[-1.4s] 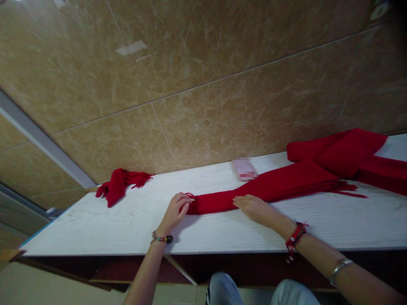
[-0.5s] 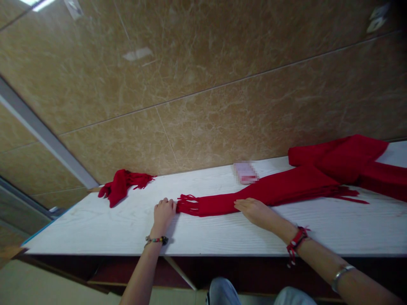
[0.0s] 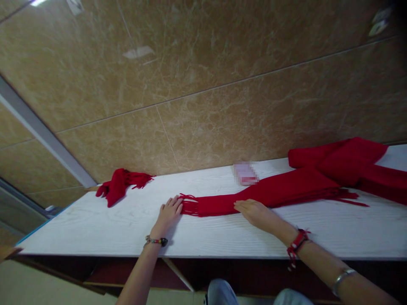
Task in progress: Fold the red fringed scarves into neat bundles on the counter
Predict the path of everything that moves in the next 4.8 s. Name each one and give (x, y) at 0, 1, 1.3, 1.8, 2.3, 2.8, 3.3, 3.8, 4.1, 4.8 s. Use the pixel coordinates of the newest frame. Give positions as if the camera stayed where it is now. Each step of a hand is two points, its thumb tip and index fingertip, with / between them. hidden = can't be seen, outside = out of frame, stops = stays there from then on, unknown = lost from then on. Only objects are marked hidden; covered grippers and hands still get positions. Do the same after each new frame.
left hand: (183, 206)/(185, 199) (190, 202)/(195, 201) (184, 199)/(185, 200) (169, 196)/(167, 202) unknown

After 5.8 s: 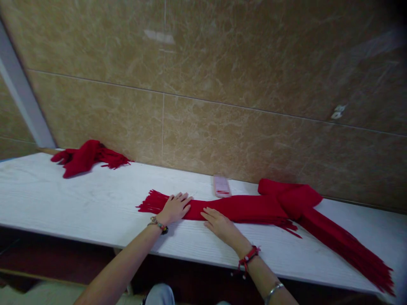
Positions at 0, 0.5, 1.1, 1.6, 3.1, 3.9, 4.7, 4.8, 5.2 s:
red fringed scarf: (226, 208) (221, 207) (215, 206) (221, 205) (221, 207) (225, 205) (257, 205) stops
left hand: (189, 206)/(192, 199) (189, 209)/(188, 195) (192, 212)/(195, 200) (193, 214)/(195, 199) (174, 201)/(174, 201) (180, 187)/(181, 187) (275, 178)/(275, 183) (274, 179)/(273, 182) (243, 201)/(242, 190)
right hand: (204, 222)/(200, 212) (195, 220)/(197, 206) (251, 209)/(246, 199) (204, 217)/(205, 201) (168, 217)/(167, 216) (183, 197)/(179, 192) (288, 198)/(279, 192) (289, 199)/(281, 193) (290, 205)/(287, 196)

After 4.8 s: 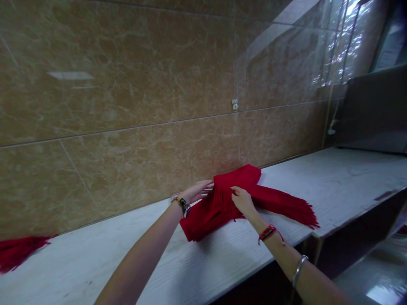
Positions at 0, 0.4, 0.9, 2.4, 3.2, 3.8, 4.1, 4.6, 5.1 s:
red fringed scarf: (209, 213) (210, 214) (212, 214) (200, 232) (163, 244) (164, 243) (165, 242) (160, 247) (159, 247)
left hand: (211, 183)/(214, 184) (195, 219)/(194, 205) (200, 222)/(201, 210) (193, 230)/(195, 226) (155, 240)/(156, 228) (157, 248)/(159, 233) (153, 247)/(156, 233) (153, 256)/(156, 242) (138, 269)/(155, 240)
right hand: (232, 193)/(226, 190) (236, 197)/(233, 189) (245, 184)/(246, 178) (201, 223)/(198, 214) (171, 234)/(168, 224) (197, 230)/(190, 228) (204, 235)/(199, 235) (175, 257)/(164, 241) (178, 252)/(159, 238)

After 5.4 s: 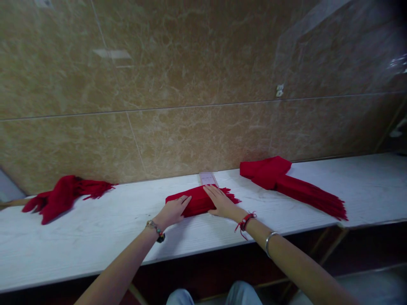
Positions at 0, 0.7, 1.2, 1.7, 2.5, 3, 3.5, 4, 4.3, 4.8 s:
red fringed scarf: (197, 201) (194, 200) (191, 200) (171, 203) (168, 205) (173, 203) (174, 203) (171, 205) (169, 206) (181, 202)
left hand: (181, 216)/(191, 197) (170, 210)/(185, 196) (164, 203)/(179, 194) (130, 211)/(146, 200) (205, 207)/(206, 197) (219, 207)/(218, 196) (209, 199)/(211, 191) (151, 202)/(149, 195) (152, 207)/(150, 197) (162, 207)/(161, 193)
right hand: (211, 210)/(201, 191) (218, 209)/(212, 208) (219, 206)/(214, 206) unknown

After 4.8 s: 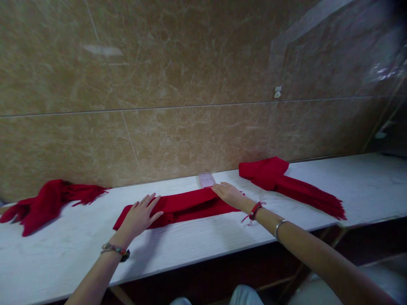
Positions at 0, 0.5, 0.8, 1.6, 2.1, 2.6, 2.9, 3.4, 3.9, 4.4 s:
red fringed scarf: (181, 206) (185, 207) (186, 206) (186, 206) (179, 207) (190, 207) (186, 208) (181, 207) stops
left hand: (161, 212)/(160, 197) (168, 211)/(168, 196) (158, 210)/(162, 198) (146, 218)/(162, 203) (211, 201)/(210, 194) (194, 197)/(192, 201) (191, 198)/(192, 199) (214, 207)/(216, 198) stops
right hand: (219, 193)/(211, 191) (242, 201)/(230, 192) (245, 191)/(238, 190) (249, 198)/(238, 194) (224, 195)/(221, 192) (225, 195)/(228, 193) (228, 194)/(229, 194) (231, 191)/(226, 188) (252, 192)/(248, 194) (245, 193)/(244, 195)

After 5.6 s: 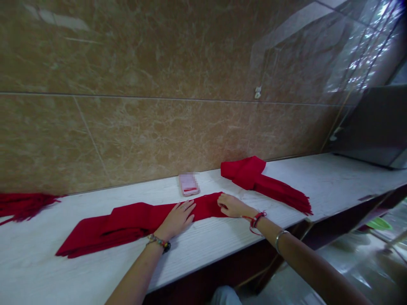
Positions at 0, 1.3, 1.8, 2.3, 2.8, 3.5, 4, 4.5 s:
red fringed scarf: (151, 218) (142, 224) (138, 226) (138, 227) (127, 230) (132, 227) (136, 225) (156, 220)
left hand: (193, 215)/(196, 205) outside outside (110, 245)/(114, 222) (167, 230)/(172, 217) (147, 235)/(150, 219) (142, 237)/(147, 219) (127, 244)/(129, 220)
right hand: (222, 207)/(220, 210) (187, 225)/(183, 208) (187, 226)/(184, 208) (188, 226)/(182, 210) (197, 222)/(187, 218) (200, 217)/(187, 216) (211, 213)/(197, 212) (226, 211)/(211, 207)

